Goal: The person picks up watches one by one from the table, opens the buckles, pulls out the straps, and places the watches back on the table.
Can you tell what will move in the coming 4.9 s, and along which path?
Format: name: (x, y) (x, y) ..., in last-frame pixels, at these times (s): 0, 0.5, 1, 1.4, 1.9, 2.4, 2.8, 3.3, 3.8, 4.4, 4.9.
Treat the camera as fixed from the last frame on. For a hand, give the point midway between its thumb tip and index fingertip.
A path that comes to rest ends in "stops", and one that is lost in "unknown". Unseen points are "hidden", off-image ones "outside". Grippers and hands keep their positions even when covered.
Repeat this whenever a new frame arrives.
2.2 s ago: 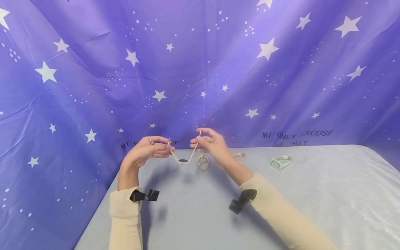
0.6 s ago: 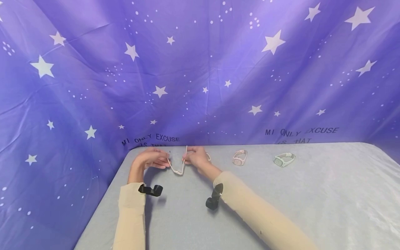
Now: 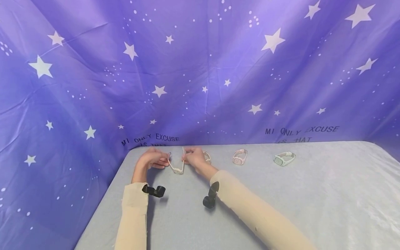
left hand: (172, 158) (172, 159) (173, 159) (173, 159) (171, 151) (190, 137) (203, 153) (203, 161) stops
right hand: (186, 155) (186, 155) (186, 154) (186, 155) (185, 149) (200, 140) (208, 149) (210, 156) stops

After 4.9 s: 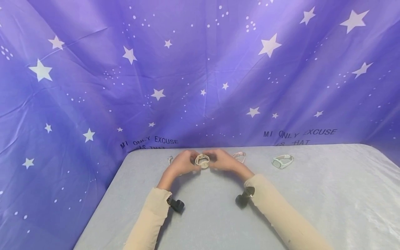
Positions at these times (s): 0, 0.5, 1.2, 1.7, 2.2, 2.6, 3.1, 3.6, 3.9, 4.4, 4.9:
cream wristwatch: (202, 162) (205, 153) (220, 150) (228, 158) (228, 161) (228, 161) (229, 161) (229, 162) (229, 165) stops
left hand: (203, 164) (204, 155) (216, 152) (223, 159) (224, 159) (225, 160) (224, 162) (226, 162) (227, 165) stops
right hand: (208, 160) (210, 152) (225, 150) (232, 158) (232, 159) (229, 161) (232, 160) (232, 160) (231, 159) (231, 162) (232, 162)

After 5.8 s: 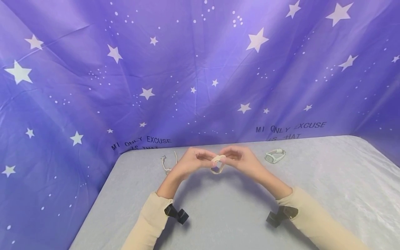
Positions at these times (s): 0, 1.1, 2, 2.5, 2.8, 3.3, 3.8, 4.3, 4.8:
right hand: (223, 158) (224, 157) (224, 158) (222, 159) (223, 160) (224, 158) (226, 154) (229, 149) (228, 148)

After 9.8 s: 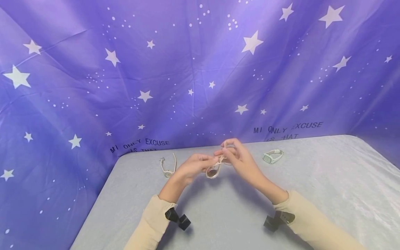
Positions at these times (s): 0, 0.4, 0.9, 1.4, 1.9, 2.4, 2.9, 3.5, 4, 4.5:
cream wristwatch: (215, 167) (215, 165) (215, 162) (216, 158) stops
left hand: (222, 163) (218, 163) (219, 160) (220, 155) (222, 156) (221, 155) (220, 155) stops

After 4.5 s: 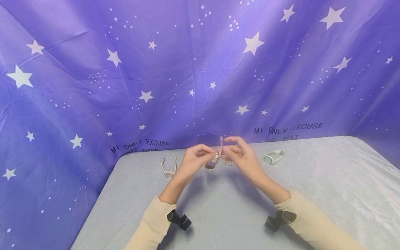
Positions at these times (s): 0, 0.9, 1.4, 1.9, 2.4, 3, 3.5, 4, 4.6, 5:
right hand: (227, 146) (221, 156) stops

